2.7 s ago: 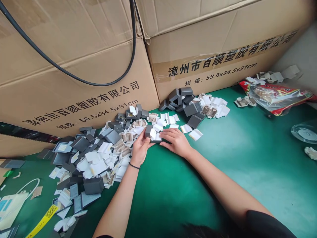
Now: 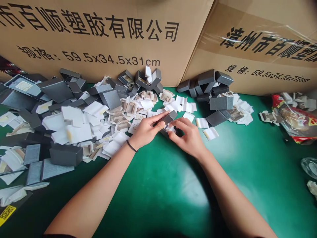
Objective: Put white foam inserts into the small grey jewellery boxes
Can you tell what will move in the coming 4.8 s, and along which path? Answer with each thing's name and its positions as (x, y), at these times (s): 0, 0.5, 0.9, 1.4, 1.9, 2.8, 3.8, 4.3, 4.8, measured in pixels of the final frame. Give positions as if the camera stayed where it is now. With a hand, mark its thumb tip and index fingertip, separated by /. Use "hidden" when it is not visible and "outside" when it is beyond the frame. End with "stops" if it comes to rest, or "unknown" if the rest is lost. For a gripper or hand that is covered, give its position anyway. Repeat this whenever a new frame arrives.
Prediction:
small grey jewellery box: (168, 122) (169, 124) (169, 123) (164, 121) (168, 125) (166, 125) (170, 116) (177, 125) (177, 128)
white foam insert: (170, 128) (169, 130) (168, 129) (163, 129) (168, 130) (166, 131) (170, 122) hidden hidden
left hand: (168, 123)/(170, 111) (168, 124)/(171, 113) (167, 124)/(170, 114) (165, 121)/(167, 111) (161, 119)/(166, 109) (168, 124)/(166, 120) (166, 121)/(166, 114) (174, 135)/(177, 119) (170, 135)/(180, 124)
right hand: (170, 131)/(168, 128) (168, 133)/(166, 133) (167, 132)/(165, 131) (164, 138)/(161, 128) (181, 120)/(173, 126) (174, 125)/(171, 129) (177, 123)/(175, 120) (175, 131)/(174, 130) (177, 131)/(178, 130)

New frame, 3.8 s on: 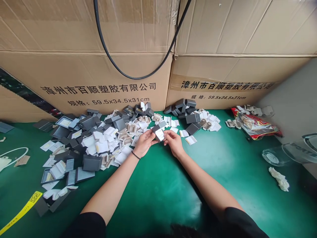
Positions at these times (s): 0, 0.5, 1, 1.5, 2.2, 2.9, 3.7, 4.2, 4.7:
small grey jewellery box: (159, 131) (163, 136) (164, 138) (163, 135) (197, 109) hidden hidden hidden hidden
small grey jewellery box: hidden hidden hidden hidden hidden (146, 110) (150, 142) (143, 137) (135, 142)
left hand: (155, 134)/(157, 130) (162, 143)/(163, 132) (161, 144)/(164, 135) (160, 141)/(162, 130) (195, 121)/(202, 110) (156, 149)/(160, 144) (152, 149)/(152, 136) (146, 142)/(143, 130) (127, 133)/(136, 131)
right hand: (164, 135)/(163, 133) (163, 140)/(163, 140) (165, 141)/(166, 140) (162, 141)/(160, 136) (201, 116)/(200, 109) (148, 112)/(143, 108) (151, 146)/(150, 132) (165, 131)/(164, 127) (155, 141)/(150, 136)

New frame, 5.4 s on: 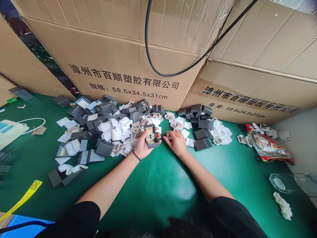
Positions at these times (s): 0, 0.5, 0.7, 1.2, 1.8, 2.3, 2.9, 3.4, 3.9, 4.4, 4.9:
small grey jewellery box: (152, 138) (152, 138) (154, 139) (159, 143) (158, 144) (155, 140) (156, 142) (157, 142) (157, 143) stops
white foam insert: (169, 136) (165, 134) (172, 136) (157, 146) (156, 144) (154, 141) (155, 142) (155, 142) (156, 143) stops
left hand: (148, 129)/(157, 129) (149, 129)/(158, 130) (152, 130)/(160, 131) (157, 134)/(163, 134) (158, 134)/(163, 134) (151, 128)/(160, 133) (153, 130)/(162, 131) (153, 130)/(161, 130) (154, 130)/(161, 131) (157, 132)/(162, 132) (158, 132)/(163, 132)
right hand: (165, 136)/(167, 134) (169, 135)/(167, 132) (172, 138)/(170, 137) (160, 148)/(156, 147) (159, 150)/(154, 149) (162, 146)/(154, 144) (164, 144)/(156, 138) (164, 144)/(156, 138) (163, 144)/(156, 139) (158, 145)/(158, 141) (157, 144)/(160, 144)

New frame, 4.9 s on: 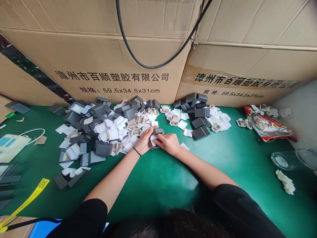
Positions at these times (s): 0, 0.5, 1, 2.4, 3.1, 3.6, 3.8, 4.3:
small grey jewellery box: (156, 139) (156, 139) (157, 138) (147, 146) (154, 131) (153, 132) (157, 133) (158, 134)
white foam insert: (154, 140) (153, 141) (154, 139) (146, 145) (153, 132) (153, 132) (156, 133) (156, 134)
white foam insert: hidden hidden hidden (155, 124) (167, 123) (169, 123) (166, 124) (159, 129)
left hand: (153, 127)/(159, 127) (152, 127)/(159, 125) (153, 127)/(159, 127) (141, 135)/(151, 136) (146, 122)/(154, 122) (150, 125)/(158, 125) stops
right hand: (154, 139)/(158, 138) (154, 138)/(158, 139) (155, 138)/(158, 138) (155, 127)/(156, 122) (170, 122)/(167, 122) (170, 125)/(169, 120) (168, 126)/(166, 121) (164, 129)/(159, 127)

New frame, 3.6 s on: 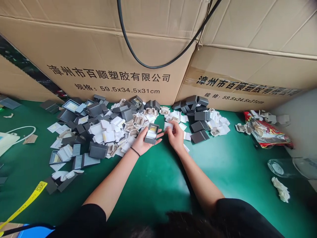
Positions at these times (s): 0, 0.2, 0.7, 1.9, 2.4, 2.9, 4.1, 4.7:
white foam insert: (168, 126) (165, 127) (158, 132) (156, 132) (156, 132) (155, 129) (148, 130) (148, 128)
right hand: (169, 127)/(169, 122) (167, 129)/(165, 124) (163, 132)/(158, 130) (161, 132)/(157, 132) (161, 132)/(156, 131) (161, 135)/(155, 129) (175, 126)/(175, 120) (175, 125)/(173, 121)

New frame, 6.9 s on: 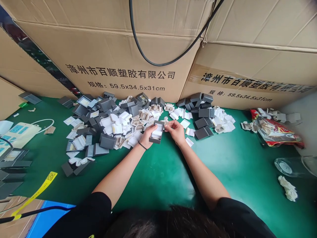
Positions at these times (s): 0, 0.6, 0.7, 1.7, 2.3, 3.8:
right hand: (165, 125)/(167, 125) (167, 123)/(166, 123) (167, 124)/(166, 124) (167, 124)/(167, 124) (171, 121)/(171, 122) (170, 122)/(171, 124)

